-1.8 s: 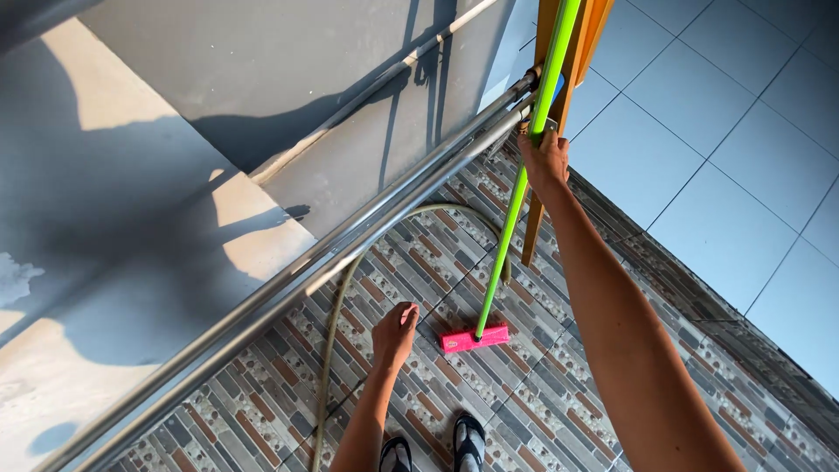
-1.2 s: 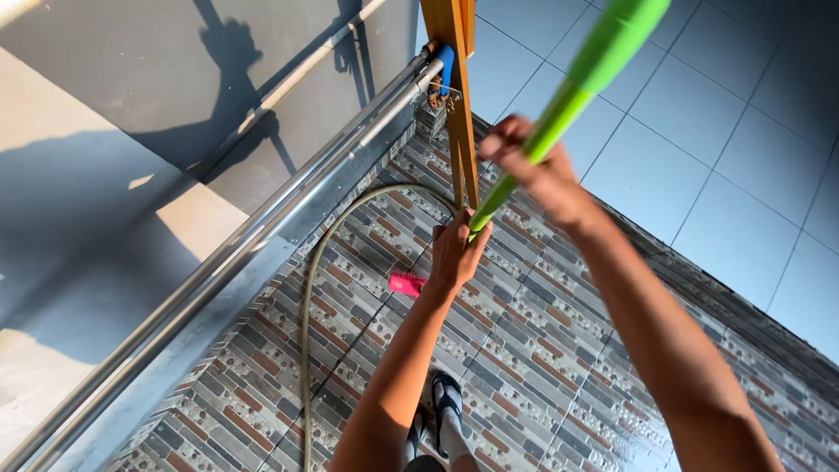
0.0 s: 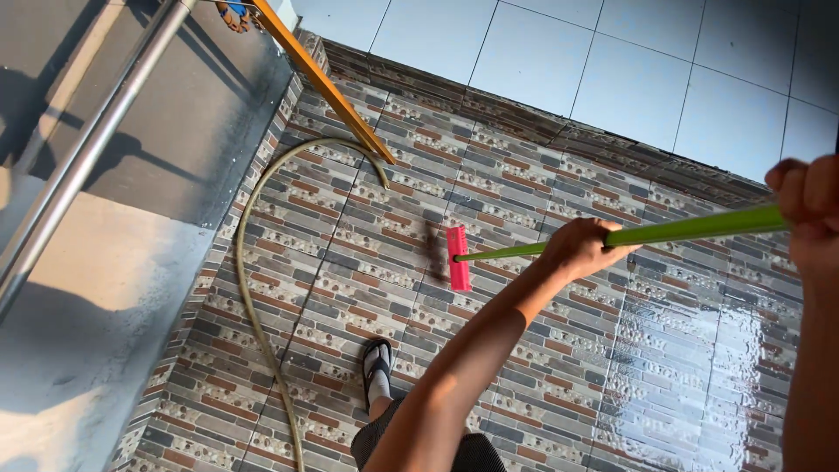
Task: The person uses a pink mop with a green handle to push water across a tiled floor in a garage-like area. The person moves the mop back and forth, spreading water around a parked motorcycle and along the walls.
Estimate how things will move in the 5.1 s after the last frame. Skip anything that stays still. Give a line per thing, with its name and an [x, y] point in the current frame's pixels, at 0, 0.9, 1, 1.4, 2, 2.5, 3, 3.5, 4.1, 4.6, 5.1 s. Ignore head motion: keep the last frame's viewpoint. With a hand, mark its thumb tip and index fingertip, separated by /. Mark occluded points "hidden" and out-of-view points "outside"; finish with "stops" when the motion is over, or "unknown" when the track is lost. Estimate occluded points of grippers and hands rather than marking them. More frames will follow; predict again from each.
pink mop with green handle: [527, 249] [566, 247] [584, 243] [434, 241] [562, 219] [469, 196] [538, 169] [560, 93] [608, 143] [664, 254] [569, 315]
left hand: [635, 245]/[620, 249] [638, 247]/[629, 253] [659, 245]/[647, 253] [512, 227]/[489, 245] [635, 215]/[625, 226] [540, 196]/[526, 205] [603, 182]/[591, 189] [610, 131]/[610, 128] [656, 181]/[641, 193] [717, 325]/[695, 321] [602, 376]/[565, 369]
right hand: outside/[836, 214] outside outside [658, 196]/[663, 217] outside [709, 114]/[707, 145] [783, 93]/[786, 119] outside [834, 160]/[830, 197] outside [708, 439]/outside

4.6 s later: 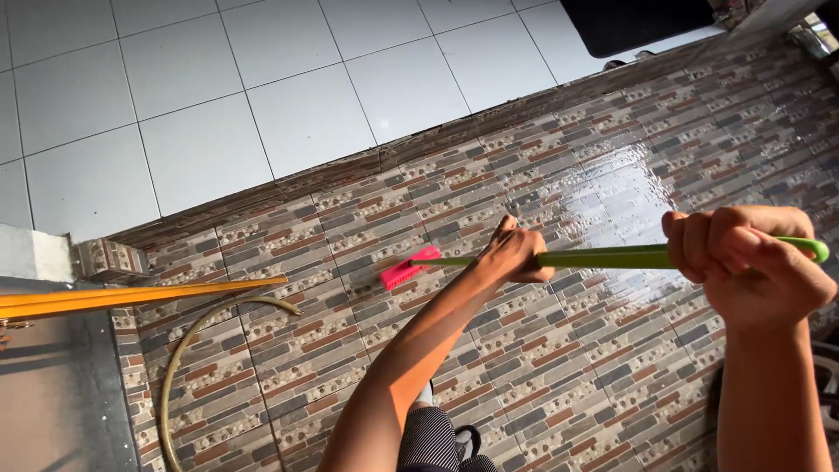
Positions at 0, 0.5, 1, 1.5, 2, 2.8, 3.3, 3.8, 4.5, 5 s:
pink mop with green handle: [464, 261] [445, 377] [419, 331] outside [426, 379] [483, 307] [487, 270] [428, 177] [579, 102] [488, 151]
left hand: [546, 257]/[533, 266] [513, 369]/[487, 388] [477, 356]/[468, 357] outside [456, 429]/[452, 431] [509, 343]/[508, 340] [545, 297]/[529, 309] [481, 190]/[476, 204] [630, 122]/[611, 130] [520, 164]/[517, 171]
right hand: [739, 242]/[746, 271] outside [478, 429]/[472, 465] outside outside [529, 408]/[522, 431] [600, 323]/[588, 366] [529, 157]/[537, 186] [716, 45]/[733, 66] [581, 134]/[596, 155]

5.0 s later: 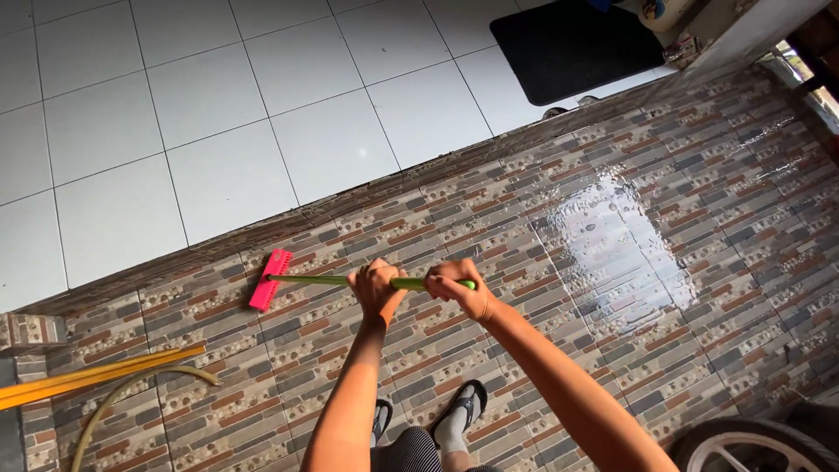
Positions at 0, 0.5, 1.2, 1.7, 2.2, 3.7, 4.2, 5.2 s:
pink mop with green handle: [334, 281] [511, 218] [537, 254] [591, 293] [617, 264] [789, 248] [744, 192] [769, 141]
left hand: [400, 275]/[396, 285] [556, 265]/[557, 262] [556, 310]/[559, 306] [601, 363]/[608, 350] [618, 313]/[620, 314] [818, 322]/[772, 320] [714, 254]/[723, 248] [802, 161]/[783, 162]
right hand: [426, 277]/[450, 300] [618, 270]/[626, 304] [628, 316]/[609, 351] [699, 355]/[686, 398] [679, 322]/[671, 347] outside [814, 230]/[795, 251] outside

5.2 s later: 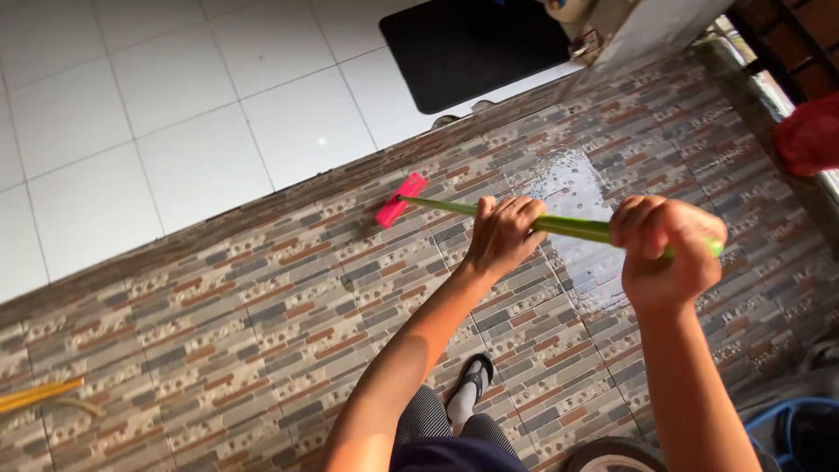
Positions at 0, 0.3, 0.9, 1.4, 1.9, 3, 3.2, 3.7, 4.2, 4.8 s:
pink mop with green handle: [461, 208] [376, 321] [509, 312] [343, 458] outside outside outside [591, 425] outside [364, 388]
left hand: [552, 219]/[540, 216] [439, 262]/[433, 279] [603, 234]/[575, 259] [433, 348]/[423, 359] [338, 413]/[345, 413] [409, 427]/[402, 434] [494, 377]/[495, 395] [668, 316]/[650, 349] [378, 437]/[372, 442] [440, 306]/[436, 321]
right hand: [667, 228]/[656, 258] [512, 228]/[519, 250] [659, 159]/[704, 186] [440, 272]/[463, 284] [339, 365]/[350, 384] [432, 401]/[460, 410] [529, 347]/[539, 364] [827, 310]/[837, 322] [422, 405]/[446, 407] [458, 267]/[505, 300]

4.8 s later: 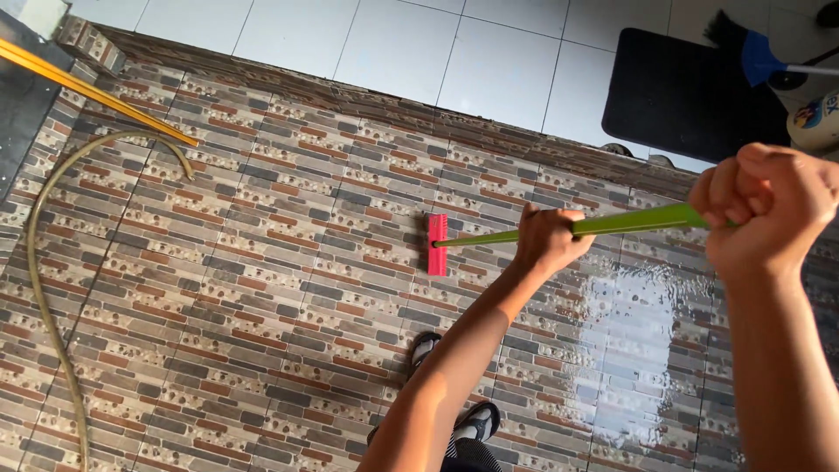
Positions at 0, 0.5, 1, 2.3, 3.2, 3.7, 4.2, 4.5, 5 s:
pink mop with green handle: [502, 237] [247, 235] [389, 207] [748, 308] [774, 265] [826, 241] outside outside outside
left hand: [589, 233]/[575, 242] [319, 218]/[302, 214] [461, 197]/[458, 203] [733, 360]/[725, 355] [737, 329]/[729, 325] [769, 321]/[757, 313] [789, 302]/[787, 295] [805, 286]/[809, 288] outside/[822, 340]
right hand: [754, 155]/[759, 213] [374, 158]/[366, 180] [550, 134]/[545, 158] outside outside/[802, 374] outside outside outside outside

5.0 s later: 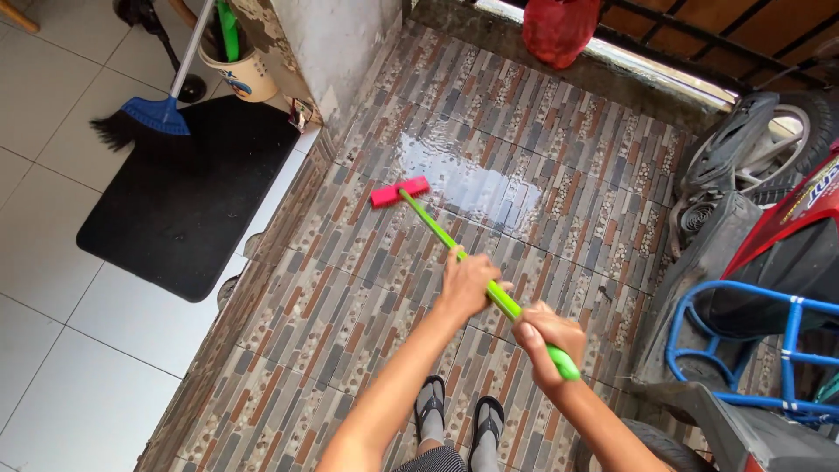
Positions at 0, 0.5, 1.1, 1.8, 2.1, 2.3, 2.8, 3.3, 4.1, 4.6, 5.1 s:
pink mop with green handle: [443, 236] [545, 244] [683, 194] [748, 169] [749, 153] [783, 154] [749, 91] [661, 30] [661, 2] outside outside
left hand: [514, 285]/[496, 284] [593, 297]/[595, 295] [728, 250]/[690, 251] [747, 226]/[750, 222] [741, 208]/[748, 201] [813, 214]/[782, 216] [759, 161]/[759, 153] [667, 95]/[674, 86] [680, 63]/[682, 54] [706, 44]/[708, 39] [659, 32]/[664, 25]
right hand: [526, 326]/[515, 348] [683, 310]/[671, 352] outside/[837, 262] outside outside outside outside [767, 19]/[765, 42] outside/[770, 5] outside outside

